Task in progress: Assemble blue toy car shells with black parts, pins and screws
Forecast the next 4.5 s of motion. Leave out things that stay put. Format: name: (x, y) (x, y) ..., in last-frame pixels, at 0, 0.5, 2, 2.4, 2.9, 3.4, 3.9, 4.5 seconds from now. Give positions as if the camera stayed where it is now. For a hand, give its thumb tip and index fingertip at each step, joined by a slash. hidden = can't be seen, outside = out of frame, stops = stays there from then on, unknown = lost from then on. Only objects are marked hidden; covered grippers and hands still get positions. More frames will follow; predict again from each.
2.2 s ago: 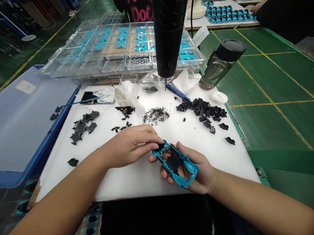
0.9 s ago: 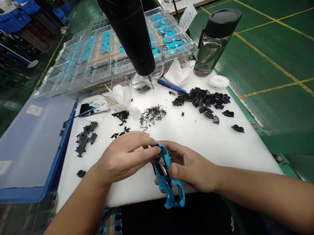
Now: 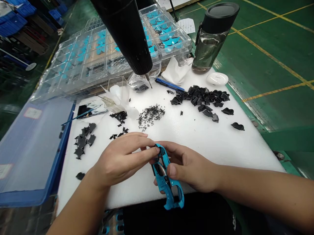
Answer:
blue toy car shell: (167, 177) (168, 176) (167, 167) (164, 167) (165, 161) (164, 160) (168, 160) (174, 159)
thin blue brush: (78, 116) (78, 116) (78, 116) (78, 116) (78, 116) (78, 116) (78, 116) (73, 113)
left hand: (152, 154)/(161, 153) (152, 153)/(158, 145) (110, 163)/(144, 134) (121, 153)/(147, 134) (104, 150)/(141, 129) (42, 224)/(81, 173) (41, 183)/(47, 178) (56, 113)/(64, 114)
right hand: (167, 170)/(150, 150) (167, 161)/(150, 152) (168, 149)/(152, 146) (166, 155)/(154, 145) (163, 148)/(155, 138) (165, 149)/(153, 142) (167, 140)/(155, 135) (168, 135)/(160, 147)

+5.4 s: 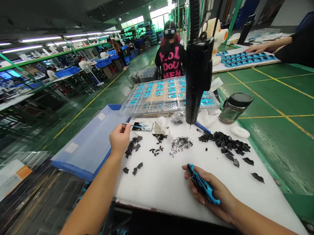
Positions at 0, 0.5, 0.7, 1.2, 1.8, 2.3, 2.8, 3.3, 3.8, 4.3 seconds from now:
thin blue brush: (133, 125) (122, 132) (130, 135) (173, 156) (176, 157) (177, 157) (176, 157) (174, 156) (174, 156) hidden
left hand: (128, 125)/(129, 126) (112, 130)/(113, 134) (118, 132)/(119, 135) (165, 154)/(164, 151) (168, 156)/(166, 155) (169, 156)/(167, 154) (168, 156)/(165, 155) (166, 156)/(160, 155) (166, 157)/(161, 155) unknown
right hand: (196, 170)/(185, 168) (199, 161)/(183, 166) (199, 162)/(183, 167) (203, 160)/(185, 165) (200, 160)/(185, 167) stops

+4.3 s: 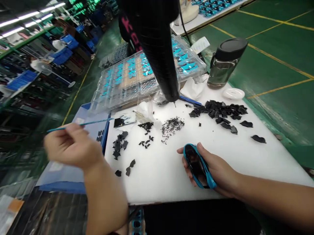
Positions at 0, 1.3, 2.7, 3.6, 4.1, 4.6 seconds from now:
thin blue brush: hidden (132, 144) (157, 155) (159, 156) (157, 156) hidden

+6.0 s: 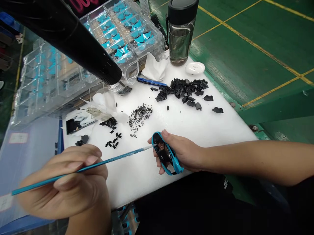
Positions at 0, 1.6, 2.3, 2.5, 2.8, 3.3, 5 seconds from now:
thin blue brush: hidden hidden (34, 144) (48, 134) stops
left hand: (73, 176)/(80, 167) outside (50, 137)/(57, 136) (42, 143)/(48, 143) (31, 151)/(33, 155) (16, 178)/(72, 164) (25, 134)/(31, 134)

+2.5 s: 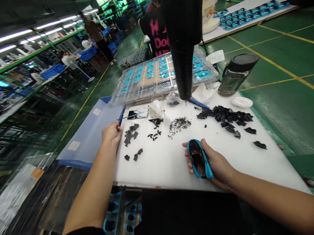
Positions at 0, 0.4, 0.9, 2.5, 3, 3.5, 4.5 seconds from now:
left hand: (115, 120)/(117, 121) (124, 121)/(122, 123) (136, 129)/(140, 136) (131, 111)/(128, 113) unknown
right hand: (198, 139)/(185, 144) (200, 138)/(184, 145) (200, 139)/(184, 145) (199, 140)/(184, 146) (199, 140)/(183, 147) (206, 138)/(181, 150) (201, 138)/(182, 148)

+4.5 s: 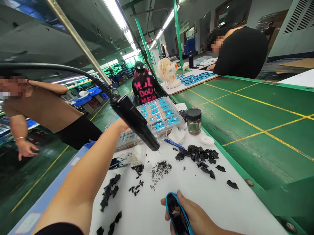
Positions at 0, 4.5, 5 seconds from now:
left hand: (140, 118)/(139, 120) (154, 198)/(151, 189) (154, 195)/(152, 186)

